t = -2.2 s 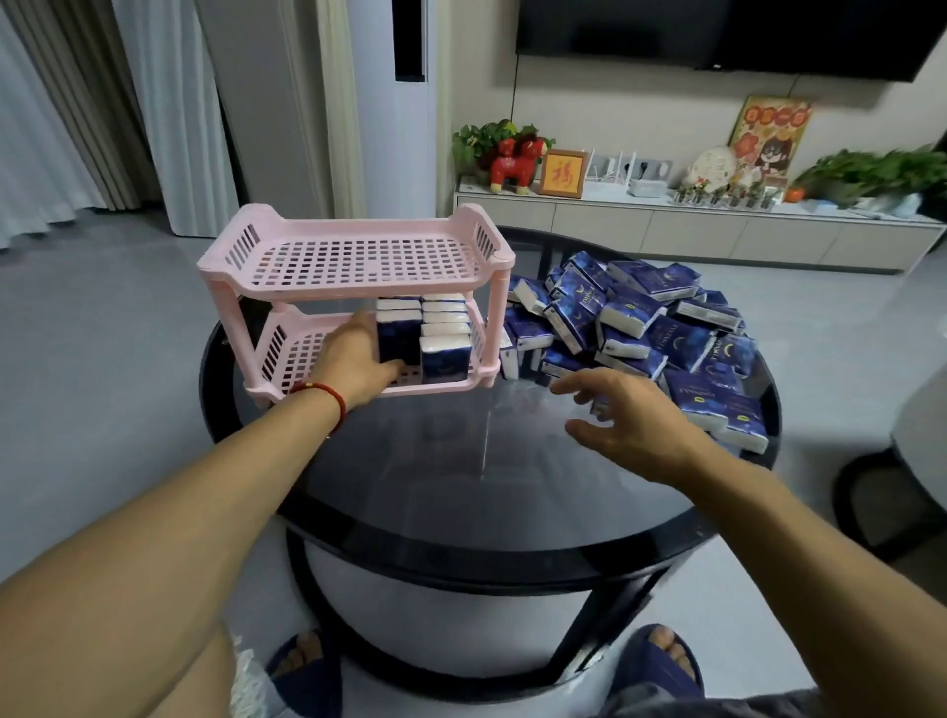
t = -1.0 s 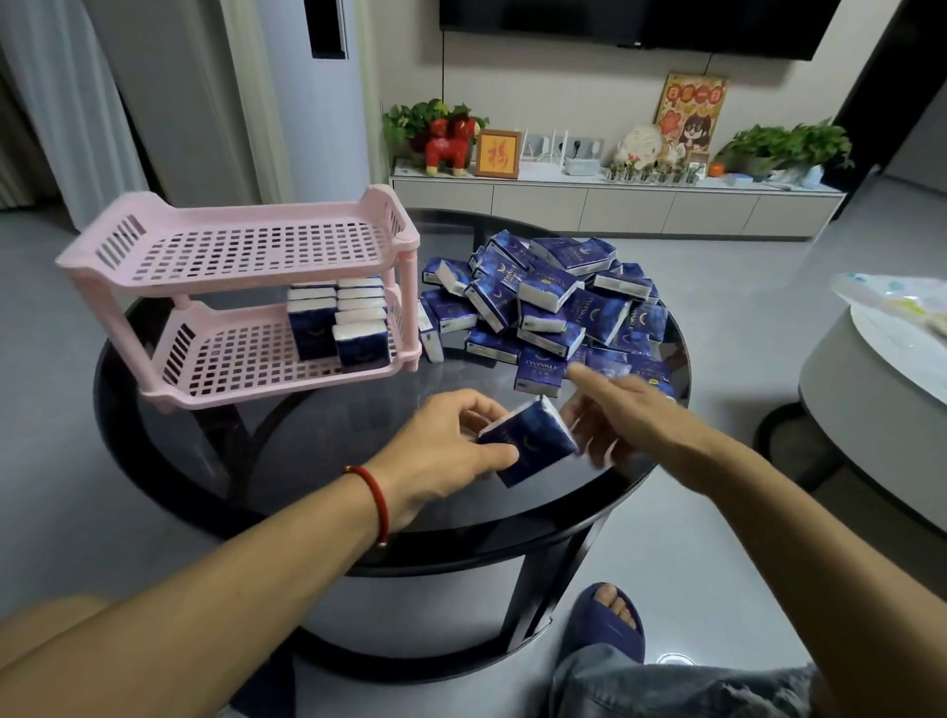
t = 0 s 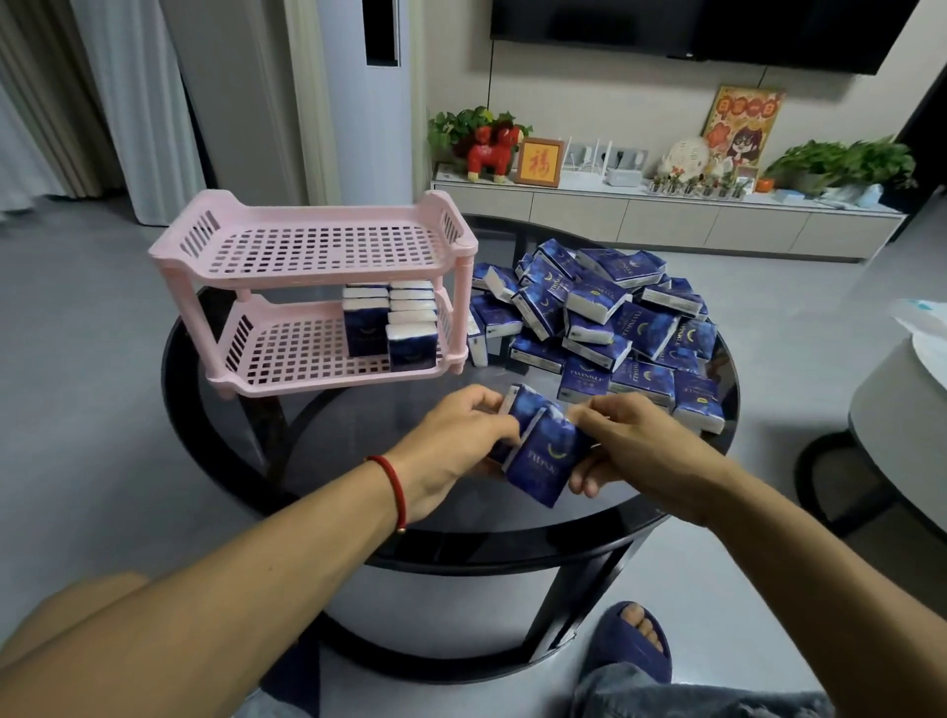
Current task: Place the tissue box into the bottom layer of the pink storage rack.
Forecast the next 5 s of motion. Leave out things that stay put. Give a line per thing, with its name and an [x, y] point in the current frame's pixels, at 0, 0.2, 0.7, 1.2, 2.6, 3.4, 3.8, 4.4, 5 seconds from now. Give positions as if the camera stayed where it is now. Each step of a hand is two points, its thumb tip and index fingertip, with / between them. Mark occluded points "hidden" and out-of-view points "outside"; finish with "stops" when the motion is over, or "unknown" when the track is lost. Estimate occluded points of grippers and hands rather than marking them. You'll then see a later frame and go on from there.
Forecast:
blue tissue pack: [516, 419] [502, 407] [455, 393] [424, 370] [367, 311] [379, 309] [376, 308] stops
blue tissue pack: [547, 454] [531, 441] [466, 425] [428, 406] [369, 338] [381, 333] [377, 332] [373, 332] [367, 330]
left hand: [519, 437]/[521, 420] [542, 451]/[523, 397] [477, 452]/[455, 397] [428, 422]/[424, 368] [379, 358]/[361, 313] [391, 364]/[381, 326] [395, 355]/[381, 317] [397, 358]/[377, 311] [365, 395]/[341, 349]
right hand: [572, 406]/[559, 433] [549, 388]/[553, 405] [468, 424]/[466, 376] [429, 405]/[439, 351] [445, 349]/[441, 319] [437, 340]/[442, 332] [432, 342]/[436, 334] [424, 323]/[437, 338] [583, 331]/[602, 290]

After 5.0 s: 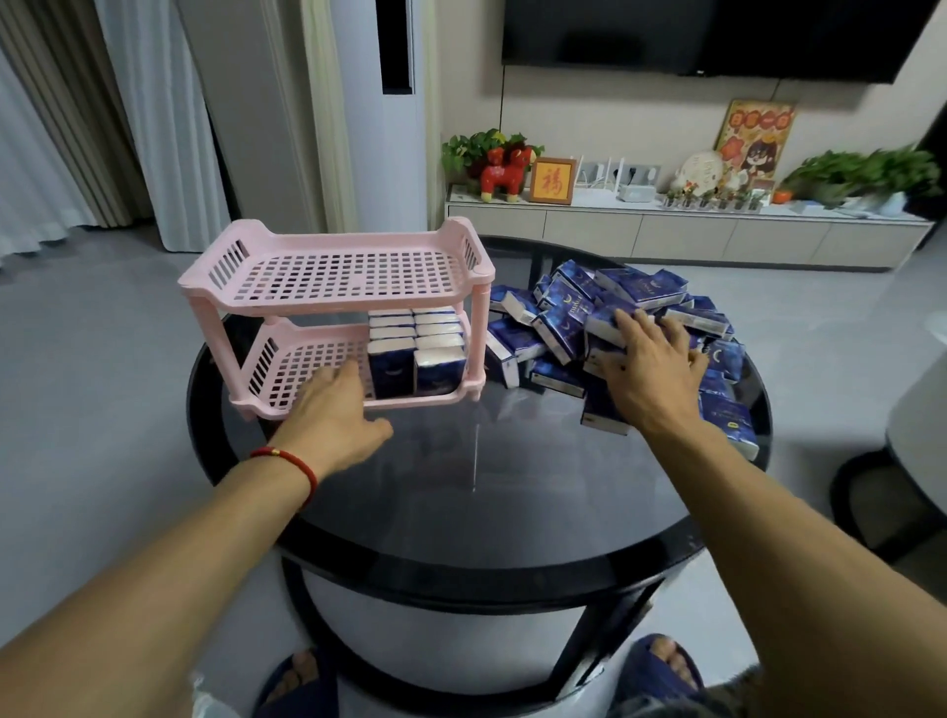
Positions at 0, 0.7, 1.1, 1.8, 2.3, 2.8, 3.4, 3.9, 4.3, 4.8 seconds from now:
blue tissue pack: [611, 324] [501, 399] [375, 369] [390, 376] stops
blue tissue pack: [604, 410] [604, 410] [604, 410] [604, 410] [604, 410] [604, 410] [604, 410] [605, 411] [556, 454] [560, 442]
left hand: [386, 423]/[361, 377] [473, 399]/[477, 331] [363, 377]/[371, 329] [382, 385]/[390, 345] [411, 392]/[391, 334] [408, 406]/[389, 329] [407, 411]/[380, 333] [438, 424]/[442, 377] [545, 436]/[538, 428] [558, 434]/[532, 396]
right hand: [605, 354]/[623, 312] [522, 367]/[509, 379] [480, 363]/[483, 363] [448, 357]/[458, 353] [434, 369]/[453, 349] [423, 380]/[440, 329] [449, 390]/[454, 335] [603, 438]/[603, 400] [567, 482]/[564, 464] [699, 443]/[708, 411]

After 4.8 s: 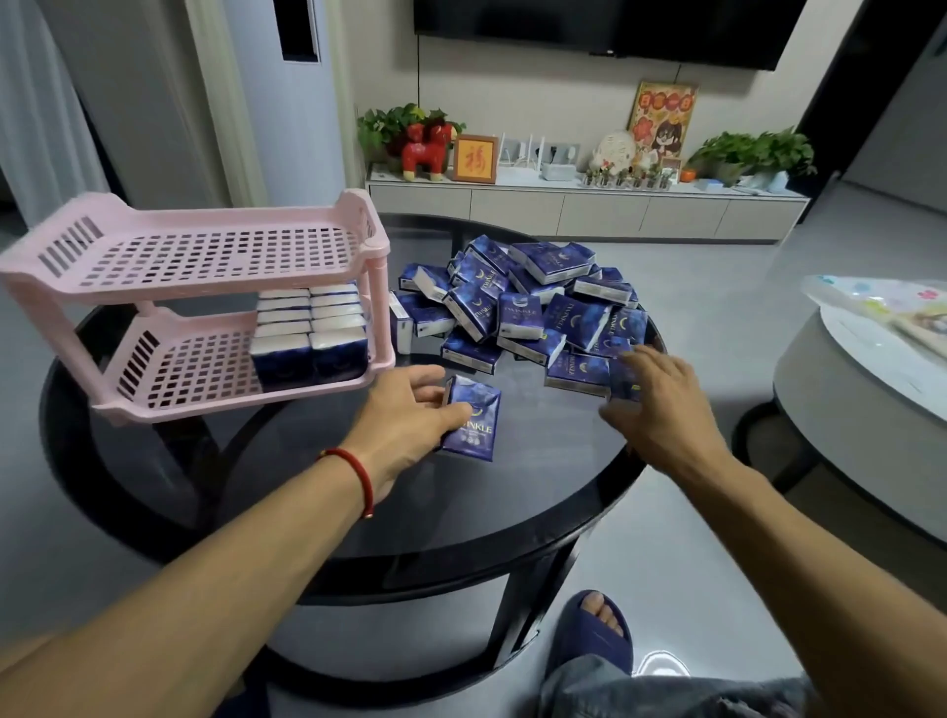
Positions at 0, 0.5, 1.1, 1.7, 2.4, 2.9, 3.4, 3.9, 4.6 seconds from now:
blue tissue pack: [471, 417] [477, 408] [402, 404] [324, 393] [204, 317] [230, 312] [234, 305] [234, 304] hidden
blue tissue pack: [626, 382] [600, 410] [426, 423] [330, 430] [229, 341] [242, 336] stops
left hand: [469, 410]/[444, 374] [472, 398]/[468, 357] [433, 433]/[422, 365] [339, 451]/[327, 388] [235, 350]/[190, 314] [253, 351]/[232, 326] [248, 358]/[231, 324] [249, 357]/[232, 324] [325, 415]/[354, 384]
right hand: [605, 406]/[613, 376] [633, 375]/[598, 392] [436, 352]/[450, 356] [348, 432]/[344, 379] [377, 319]/[385, 334] [379, 326]/[388, 331] [380, 326]/[390, 332] [378, 329]/[391, 324] [545, 382]/[580, 356]

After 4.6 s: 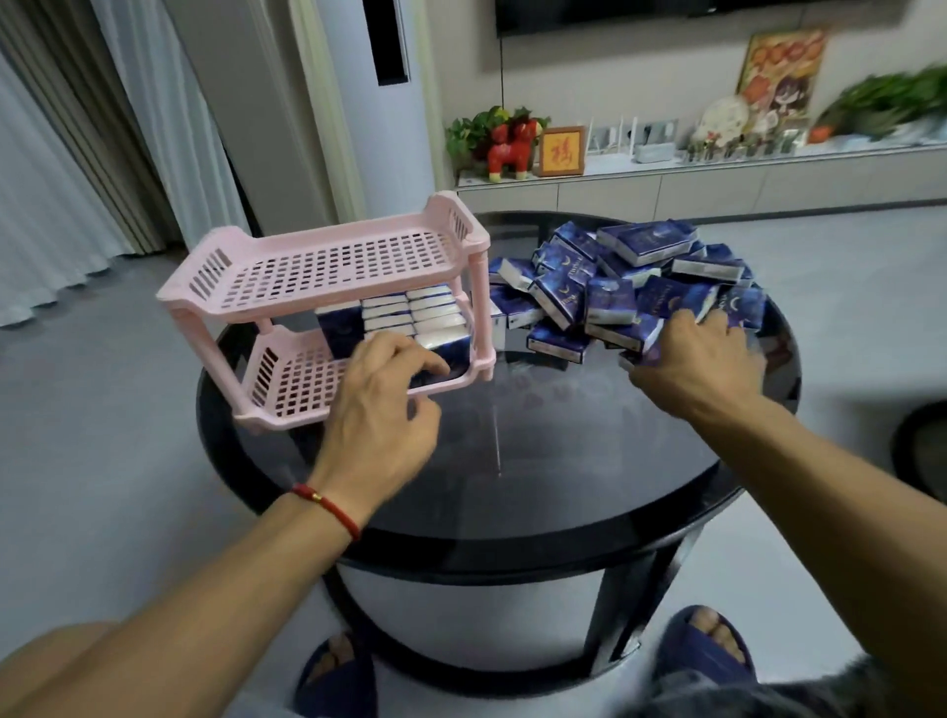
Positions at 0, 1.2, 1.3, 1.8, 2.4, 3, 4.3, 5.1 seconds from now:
blue tissue pack: [658, 349] [520, 400] [517, 398] [501, 383] [476, 382] [331, 344] [331, 327] [339, 309]
blue tissue pack: [679, 299] [670, 303] [666, 302] [545, 408] [484, 415] [351, 378] [335, 358] [344, 337]
left hand: [414, 401]/[439, 371] [508, 401]/[503, 384] [505, 401]/[499, 379] [501, 405]/[501, 373] [480, 440]/[467, 385] [353, 385]/[335, 337] [338, 368]/[331, 321] [355, 353]/[350, 325]
right hand: [637, 370]/[678, 342] [669, 313]/[696, 303] [678, 310]/[701, 289] [568, 396]/[533, 356] [491, 423]/[478, 367] [472, 327]/[490, 323] [454, 344]/[465, 331] [455, 345]/[458, 338]

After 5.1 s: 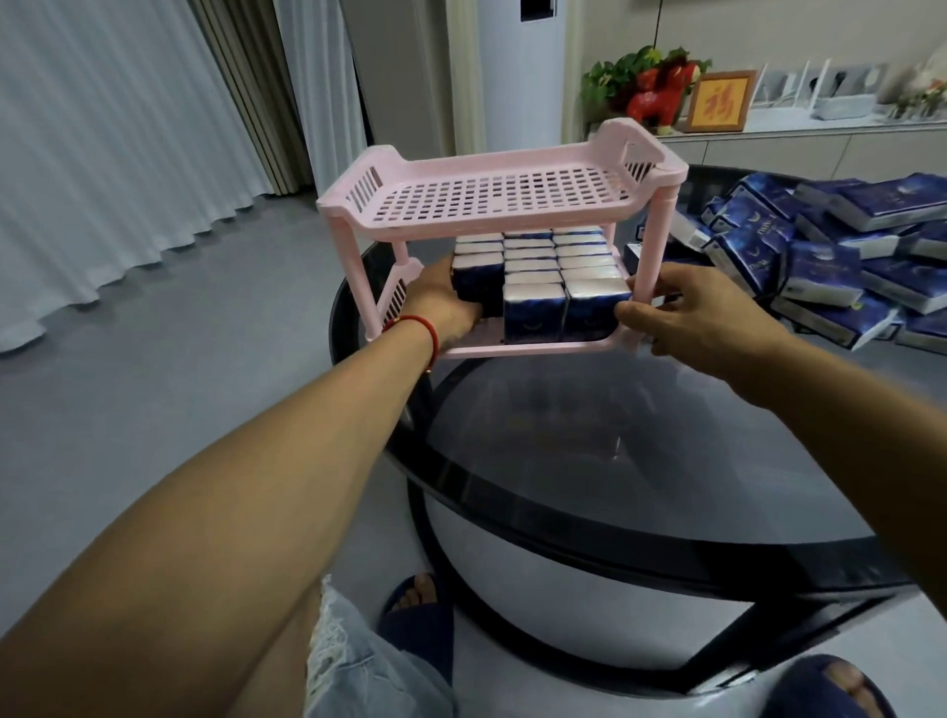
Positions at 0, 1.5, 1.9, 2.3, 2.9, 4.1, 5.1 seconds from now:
blue tissue pack: [821, 274] [838, 263] [662, 367] [653, 365] [688, 367] [456, 280] [475, 279]
blue tissue pack: [838, 318] [838, 318] [838, 318] [843, 324] [731, 409] [468, 318] [477, 307]
left hand: [489, 299]/[485, 269] [630, 385]/[650, 358] [644, 370]/[660, 344] [635, 362]/[623, 321] [720, 401]/[705, 320] [460, 334]/[445, 273] [485, 320]/[471, 261]
right hand: [613, 302]/[616, 294] [833, 297]/[834, 245] [742, 384]/[721, 342] [851, 356]/[838, 324] [730, 367]/[743, 338] [653, 278]/[669, 247] [630, 286]/[629, 273]

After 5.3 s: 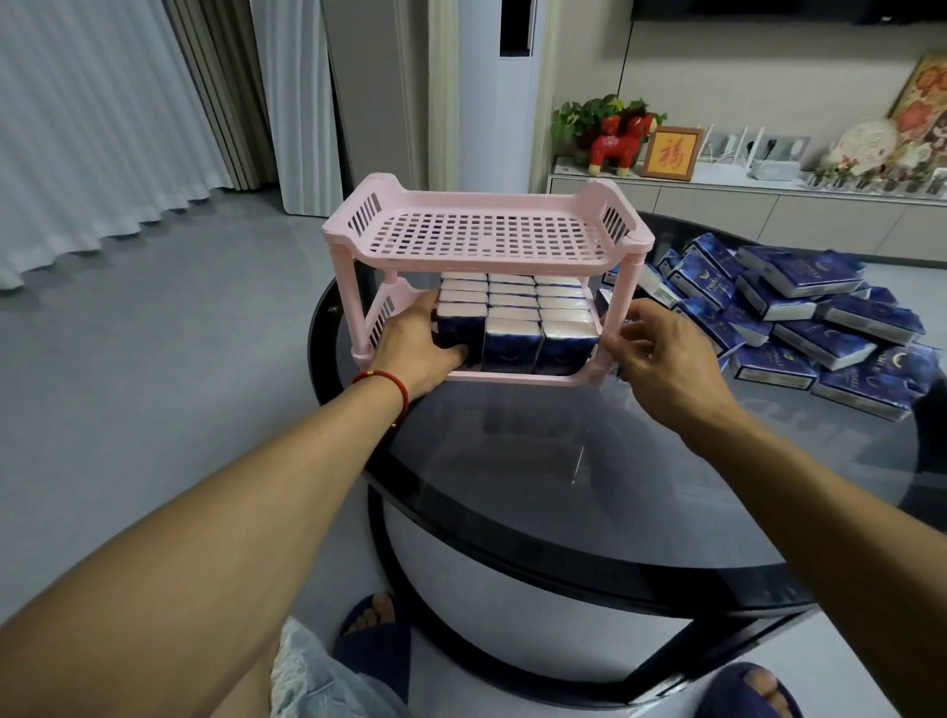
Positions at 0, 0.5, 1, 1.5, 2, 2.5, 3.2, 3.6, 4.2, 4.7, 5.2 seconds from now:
blue tissue pack: [709, 327] [709, 327] [697, 330] [578, 360] [432, 341] [461, 343] stops
blue tissue pack: hidden hidden hidden [704, 357] [704, 357] [704, 357] [704, 357] [704, 357] [694, 402] [680, 421] [700, 429]
blue tissue pack: [866, 391] [866, 391] [866, 391] [866, 391] [866, 391] [866, 391] [866, 391] [866, 391] [866, 391] [848, 388] [807, 422]
left hand: [472, 347]/[461, 299] [475, 355]/[453, 294] [461, 364]/[434, 295] [543, 351]/[556, 358] [430, 351]/[445, 313] [443, 348]/[462, 312] [448, 355]/[464, 306] [449, 372]/[445, 291] [621, 420]/[616, 403] [653, 416]/[653, 400] [672, 420]/[679, 378]
right hand: [602, 335]/[601, 319] [628, 353]/[626, 327] [705, 350]/[720, 322] [587, 383]/[581, 341] [611, 320]/[644, 292] [592, 326]/[603, 329] [514, 398]/[515, 332] [574, 389]/[564, 373] [669, 420]/[686, 396] [832, 413]/[853, 374] [775, 433]/[817, 422]

